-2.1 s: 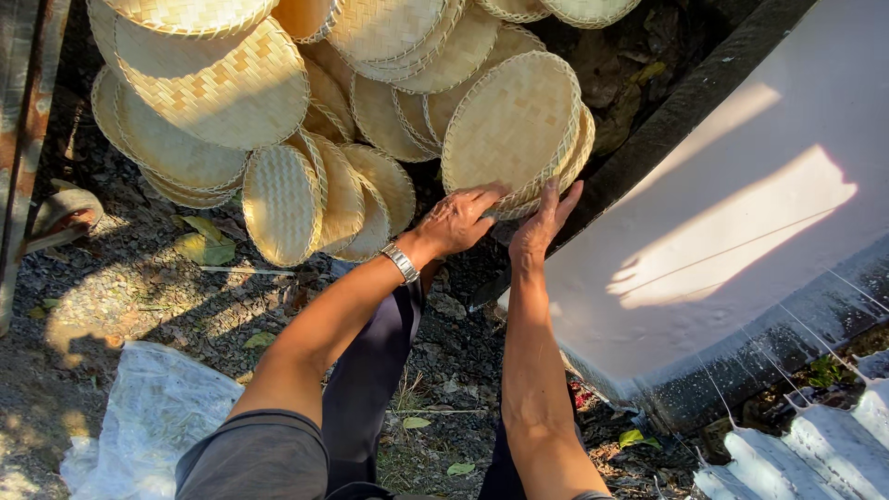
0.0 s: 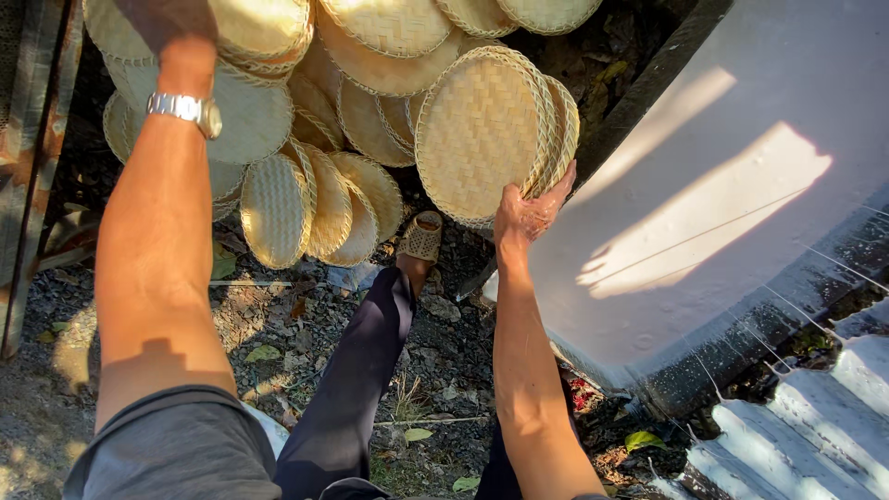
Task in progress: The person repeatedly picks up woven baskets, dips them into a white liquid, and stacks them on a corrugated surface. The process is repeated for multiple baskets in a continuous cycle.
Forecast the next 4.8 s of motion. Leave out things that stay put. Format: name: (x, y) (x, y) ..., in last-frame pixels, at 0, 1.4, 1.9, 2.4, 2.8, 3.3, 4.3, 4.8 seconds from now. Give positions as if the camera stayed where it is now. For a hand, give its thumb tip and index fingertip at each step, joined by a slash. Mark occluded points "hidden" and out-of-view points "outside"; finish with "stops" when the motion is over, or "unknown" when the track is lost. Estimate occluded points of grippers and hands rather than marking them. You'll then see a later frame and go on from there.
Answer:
stack of round woven baskets: (489, 136) (668, 273) (676, 248) (657, 238) (643, 236) (634, 235) (621, 259) (628, 252)
left hand: (244, 18)/outside (602, 240)/(602, 226) (659, 200)/(668, 172) (642, 190)/(652, 167) (622, 196)/(638, 174) (600, 198)/(620, 176) (579, 227)/(582, 202) (587, 195)/(579, 184)
right hand: (518, 184)/(581, 161) (654, 329)/(651, 308) (656, 292)/(678, 284) (640, 281)/(643, 268) (622, 278)/(618, 269) (610, 280)/(609, 276) (643, 300)/(641, 290) (633, 306)/(636, 301)

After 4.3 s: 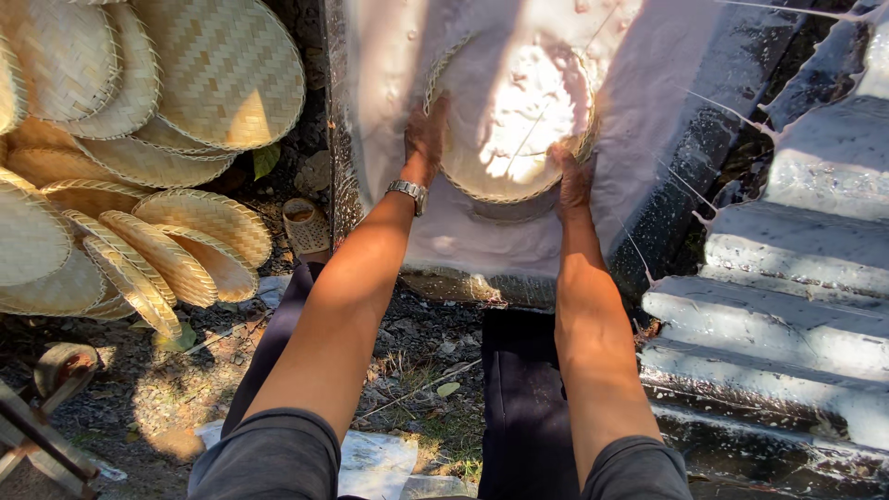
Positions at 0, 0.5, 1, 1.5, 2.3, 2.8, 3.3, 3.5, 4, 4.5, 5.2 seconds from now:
stack of round woven baskets: (511, 118) (516, 104) (504, 145) (525, 156) outside outside outside outside outside outside outside
left hand: (444, 112)/(431, 81) (419, 70)/(421, 63) (408, 132)/(437, 140) (393, 128)/(428, 121) (653, 216)/(681, 140) outside outside outside outside outside outside
right hand: (560, 151)/(559, 140) (557, 165)/(568, 156) (537, 205)/(606, 162) (560, 273)/(672, 224) outside outside outside outside outside outside outside

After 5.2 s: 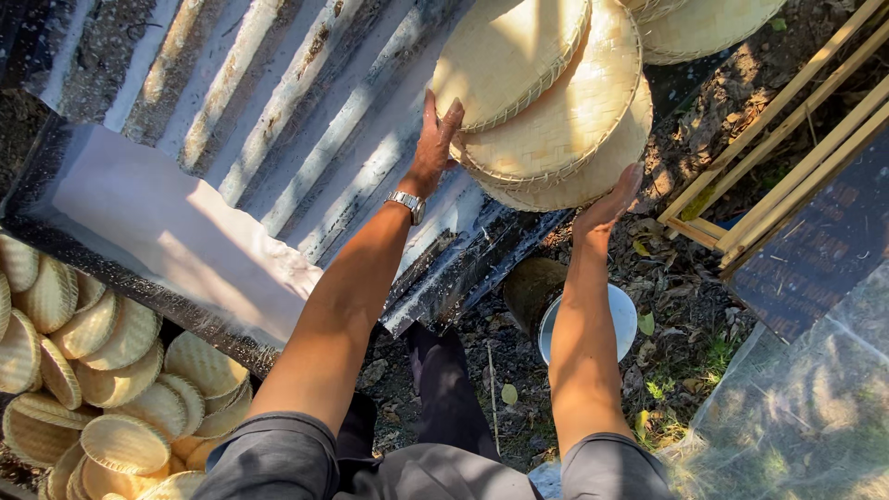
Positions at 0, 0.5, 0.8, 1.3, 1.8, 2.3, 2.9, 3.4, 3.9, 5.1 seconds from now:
stack of round woven baskets: (542, 94) (497, 95) (473, 137) stops
stack of pale woven baskets: (160, 411) (160, 411) (160, 411) (160, 411) (160, 411) (160, 411) (245, 447) (227, 474) outside outside
left hand: (456, 105)/(428, 89) (449, 112)/(419, 89) (422, 126)/(408, 106) (280, 198)/(249, 191) (235, 432)/(229, 404) (271, 442)/(254, 460) (257, 482)/(245, 481) outside outside (346, 462)/(336, 477)
right hand: (631, 165)/(638, 158) (561, 134)/(618, 113) (447, 171)/(466, 144) (304, 248)/(306, 222) (285, 370)/(279, 350) (287, 399)/(298, 375) (256, 420)/(260, 398) (249, 458)/(238, 440) outside/(252, 496) (276, 476)/(269, 457)

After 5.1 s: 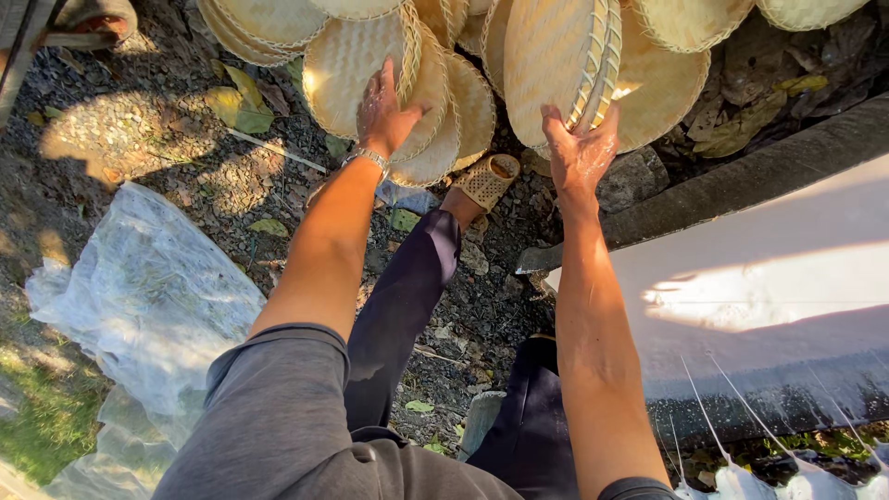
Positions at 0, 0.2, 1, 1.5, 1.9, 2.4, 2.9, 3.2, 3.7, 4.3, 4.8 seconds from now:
stack of pale woven baskets: (560, 67) (562, 73) (630, 139) (689, 164) (740, 174) (692, 183) (711, 191) (777, 252) (796, 378) (728, 315) (680, 253)
small stack of golden woven baskets: (447, 122) (447, 122) (447, 122) (447, 122) (447, 122) (460, 156) (452, 133) (496, 144) (671, 226) (882, 273) (775, 221)
bunch of small woven baskets: (364, 76) (359, 80) (517, 126) hidden hidden hidden hidden hidden hidden hidden hidden
left hand: (419, 101)/(388, 57) (400, 102)/(386, 66) (469, 158)/(466, 108) (552, 150)/(559, 132) (431, 112)/(437, 67) (448, 145)/(456, 100) (405, 132)/(387, 105) (412, 153)/(413, 122) (577, 181)/(561, 129) (822, 224)/(750, 174) (766, 169)/(739, 157)
right hand: (550, 105)/(584, 92) (553, 113)/(585, 96) (659, 219)/(650, 216) (700, 249)/(687, 223) (736, 265)/(731, 255) (702, 264)/(698, 241) (717, 274)/(703, 260) (779, 357)/(777, 303) (765, 445)/(769, 421) (711, 340)/(708, 331) (665, 283)/(662, 270)

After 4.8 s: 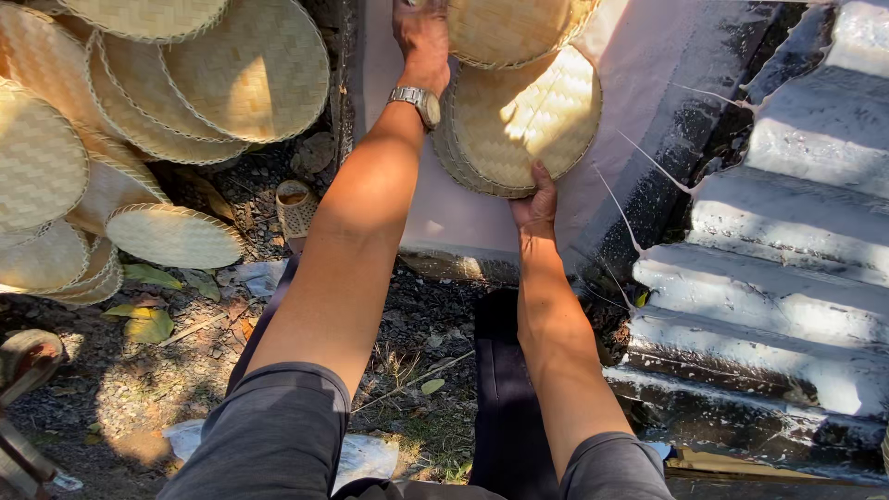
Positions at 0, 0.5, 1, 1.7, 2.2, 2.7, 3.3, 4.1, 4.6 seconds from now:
stack of pale woven baskets: (521, 122) (491, 125) (491, 146) (511, 140) (519, 129) (523, 150) (517, 166) (508, 170) (505, 169)
small stack of golden woven baskets: (507, 17) (529, 29) (549, 35) (549, 47) (527, 50) (603, 18) outside outside outside
left hand: outside (447, 4)/(439, 18) (430, 12)/(422, 24) (421, 15)/(416, 29) (423, 21)/(410, 23) (454, 16)/(418, 17) (478, 15)/(427, 1) (510, 77)/(534, 62) (502, 54)/(517, 44)
right hand: (536, 164)/(531, 151) (534, 162)/(530, 154) (546, 181)/(534, 178) (527, 188)/(534, 183) (533, 171)/(534, 168) (540, 200)/(537, 191) (533, 209)/(532, 198) (522, 203)/(523, 195) (522, 208)/(521, 199)

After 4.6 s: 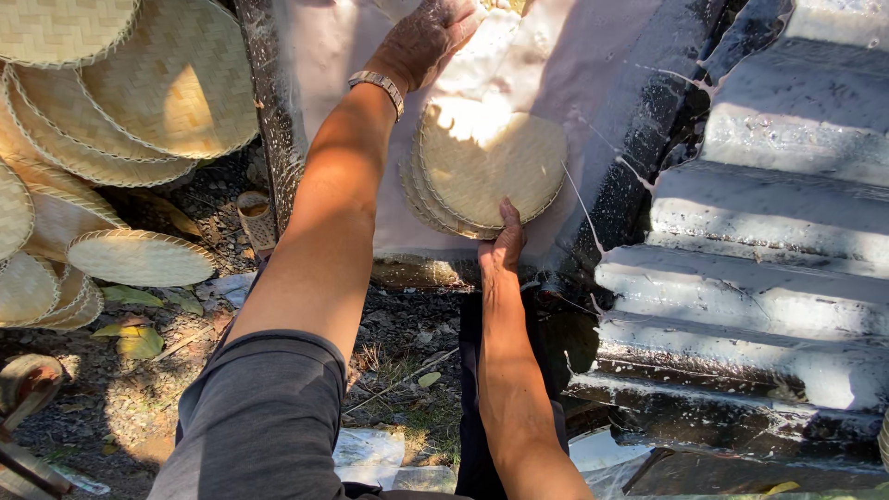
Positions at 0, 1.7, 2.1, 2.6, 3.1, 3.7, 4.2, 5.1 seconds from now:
stack of pale woven baskets: (486, 164) (487, 158) (486, 146) (502, 183) (650, 321) outside outside outside
small stack of golden woven baskets: (486, 14) (455, 18) outside (458, 139) (571, 217) outside outside outside
left hand: (456, 47)/(470, 34) outside (383, 65)/outside (453, 285)/(471, 218) outside outside outside outside
right hand: (506, 205)/(507, 194) (499, 205)/(497, 199) (483, 195)/(518, 195) (490, 269)/(516, 254) outside/(739, 450) outside outside outside

